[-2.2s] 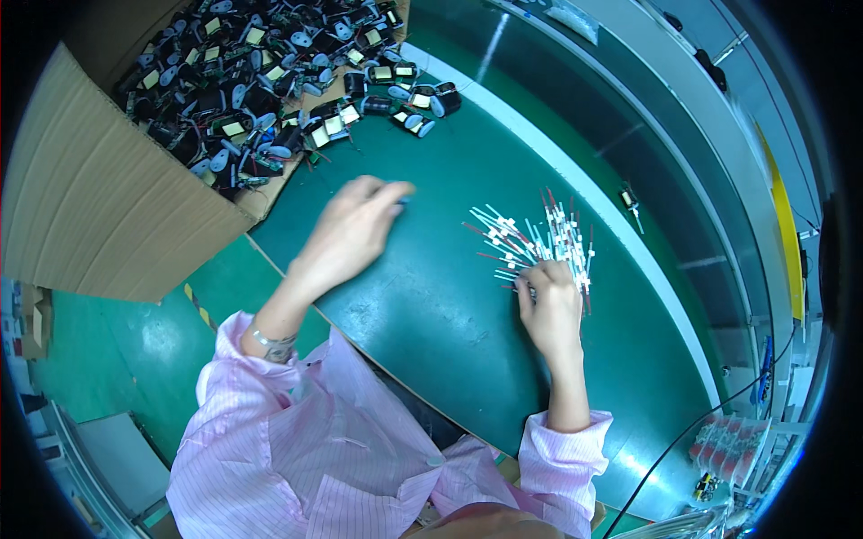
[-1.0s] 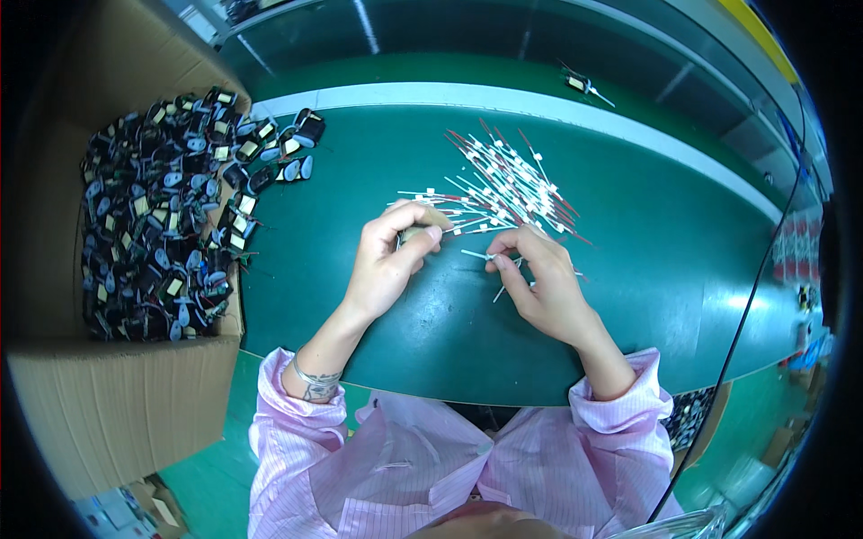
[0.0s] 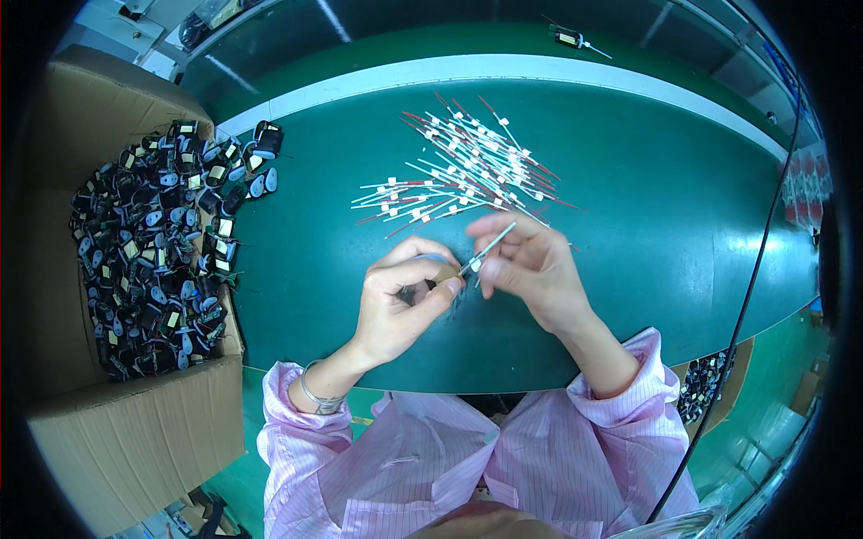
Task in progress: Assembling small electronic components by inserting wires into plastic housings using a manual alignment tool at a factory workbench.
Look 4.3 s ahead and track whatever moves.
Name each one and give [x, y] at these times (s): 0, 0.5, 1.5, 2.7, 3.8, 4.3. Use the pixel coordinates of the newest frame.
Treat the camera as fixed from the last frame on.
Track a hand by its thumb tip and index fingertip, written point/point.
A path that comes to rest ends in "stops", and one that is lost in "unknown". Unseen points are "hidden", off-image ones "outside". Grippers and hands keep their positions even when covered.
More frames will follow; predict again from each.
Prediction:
black component with blue-grey oval cap: [422, 283] [422, 273] [424, 279] [451, 287] [449, 292] [450, 294]
red and white wire with white connector: [485, 252] [494, 261] [520, 246] [533, 286] [517, 315] [519, 314]
left hand: [457, 286]/[458, 283] [452, 283]/[455, 279] [449, 280]/[456, 271] [463, 295]/[452, 248] stops
right hand: [479, 261]/[474, 250] [468, 282]/[465, 272] [482, 265]/[480, 260] [489, 288]/[499, 281] [481, 299]/[490, 292] [481, 300]/[491, 292]

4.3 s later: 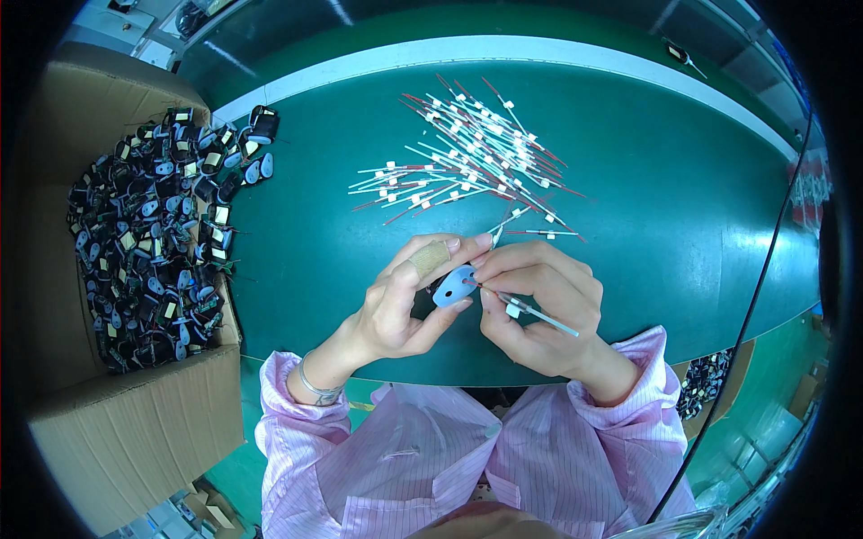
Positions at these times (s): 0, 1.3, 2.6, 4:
black component with blue-grey oval cap: [450, 286] [356, 303] [479, 173] [590, 11]
red and white wire with white connector: [523, 309] [439, 277] [527, 188] [641, 33]
black component with blue-grey oval cap: [264, 124] [264, 124] [264, 124] [361, 200]
left hand: [460, 292]/[454, 241] [465, 281]/[462, 242] [394, 164]/[368, 134] [404, 218]/[413, 201]
right hand: [483, 293]/[493, 285] [499, 261]/[499, 254] [535, 154]/[533, 165] [487, 249]/[482, 240]

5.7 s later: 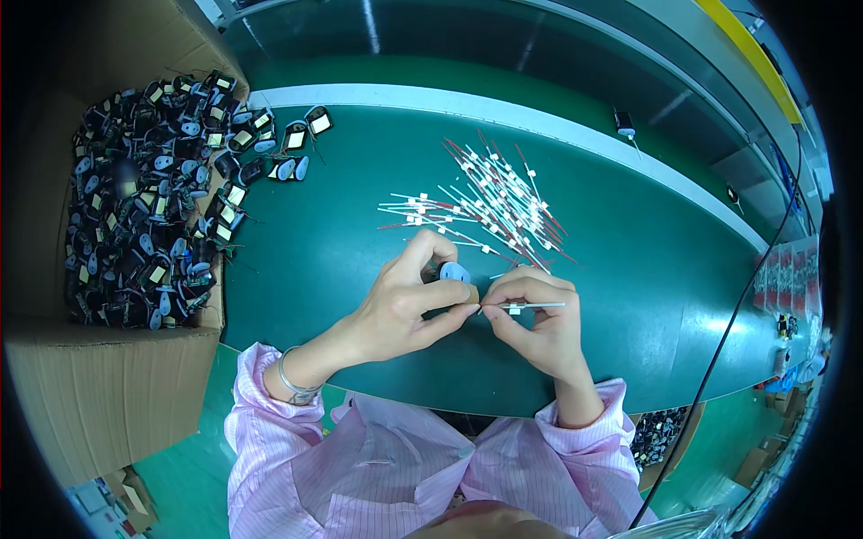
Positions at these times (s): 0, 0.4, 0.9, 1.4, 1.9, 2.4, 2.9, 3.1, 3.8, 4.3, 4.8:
black component with blue-grey oval cap: [446, 276] [469, 276] [465, 275] [441, 294] [466, 297] [468, 299] [470, 303] [470, 304] [446, 302] [447, 298] [465, 302]
red and white wire with white connector: [518, 307] [539, 286] [541, 286] [522, 292] [537, 288] [532, 310] [529, 313] [526, 315] [522, 307] [539, 297] [533, 318]
left hand: [466, 308]/[469, 290] [472, 295]/[479, 248] [464, 265]/[486, 245] [474, 297]/[477, 296] [482, 309]/[483, 267] [481, 312]/[482, 278] [479, 312]/[487, 283] [478, 316]/[488, 285] [471, 313]/[475, 311] [474, 303]/[475, 291] [482, 316]/[481, 259]
right hand: [493, 304]/[497, 299] [509, 291]/[508, 283] [507, 291]/[508, 284] [488, 298]/[489, 291] [505, 289]/[506, 282] [497, 303]/[503, 295] [498, 309]/[504, 302] [498, 311]/[502, 305] [492, 312]/[492, 305] [504, 302]/[507, 292] [494, 314]/[502, 307]

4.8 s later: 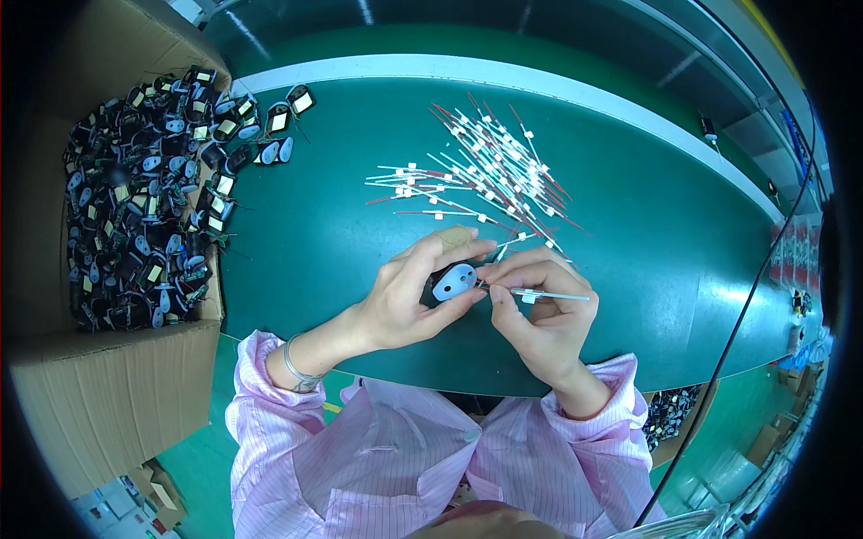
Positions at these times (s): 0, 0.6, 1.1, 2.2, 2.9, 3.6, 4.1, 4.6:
black component with blue-grey oval cap: [452, 282] [450, 284] [454, 287] [460, 285] [457, 283] [457, 278] [452, 266] [462, 265]
red and white wire with white connector: [533, 295] [523, 299] [518, 298] [509, 306] [503, 310] [497, 290] [477, 271] [479, 267]
right hand: [490, 292]/[498, 284] [487, 296]/[495, 286] [489, 294]/[495, 286] [485, 295]/[492, 287] [482, 298]/[487, 286] [480, 285]/[487, 268] [500, 271]/[500, 264] [496, 272]/[497, 264]

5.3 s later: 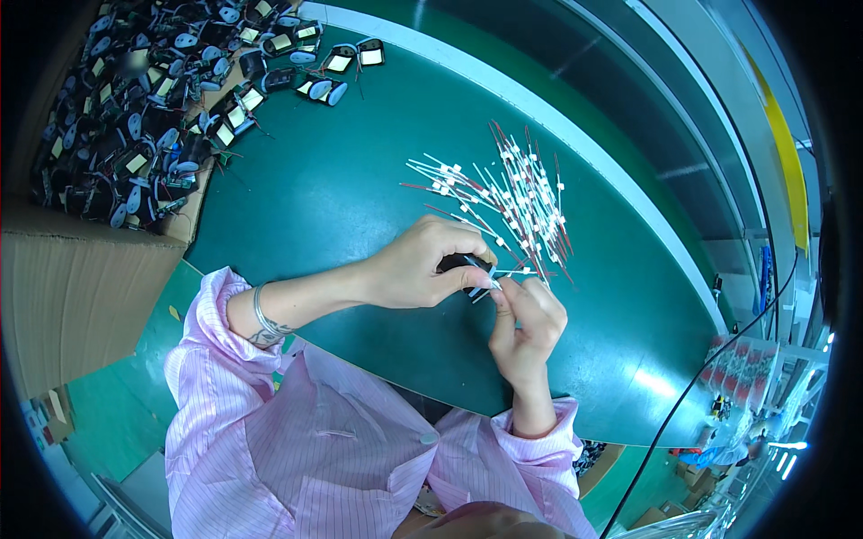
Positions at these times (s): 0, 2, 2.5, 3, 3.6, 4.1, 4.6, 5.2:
black component with blue-grey oval cap: [462, 268] [689, 200] stops
red and white wire with white connector: [491, 284] [684, 218] stops
handful of black components: hidden hidden hidden hidden [130, 76] [193, 92] [277, 117] [290, 100]
right hand: [496, 289]/[501, 282] [687, 453]/[673, 449] outside outside outside outside/[492, 530] [524, 475]/[506, 466] [511, 378]/[497, 364]

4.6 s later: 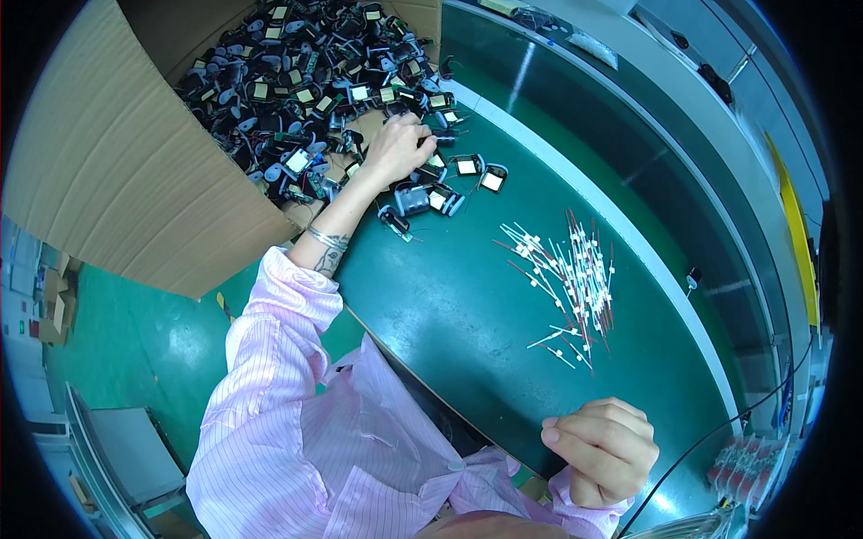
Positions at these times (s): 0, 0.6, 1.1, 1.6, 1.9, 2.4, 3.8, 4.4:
handful of black components: [415, 159] [424, 151] [424, 151] [424, 151] [424, 151] [424, 151] [424, 151] [434, 209]
left hand: [431, 141]/[426, 137] [442, 66]/[442, 59] [451, 78]/[457, 79] [438, 47]/[433, 50] [421, 58]/[413, 37] [426, 103]/[428, 89] [442, 85]/[424, 66] [439, 163]/[429, 151]
right hand: [557, 451]/[547, 434] [540, 420]/[531, 404] [509, 444]/[515, 426] [507, 442]/[514, 427] [509, 440]/[517, 425] [507, 435]/[518, 417] [511, 431]/[517, 416] [516, 433]/[520, 416]

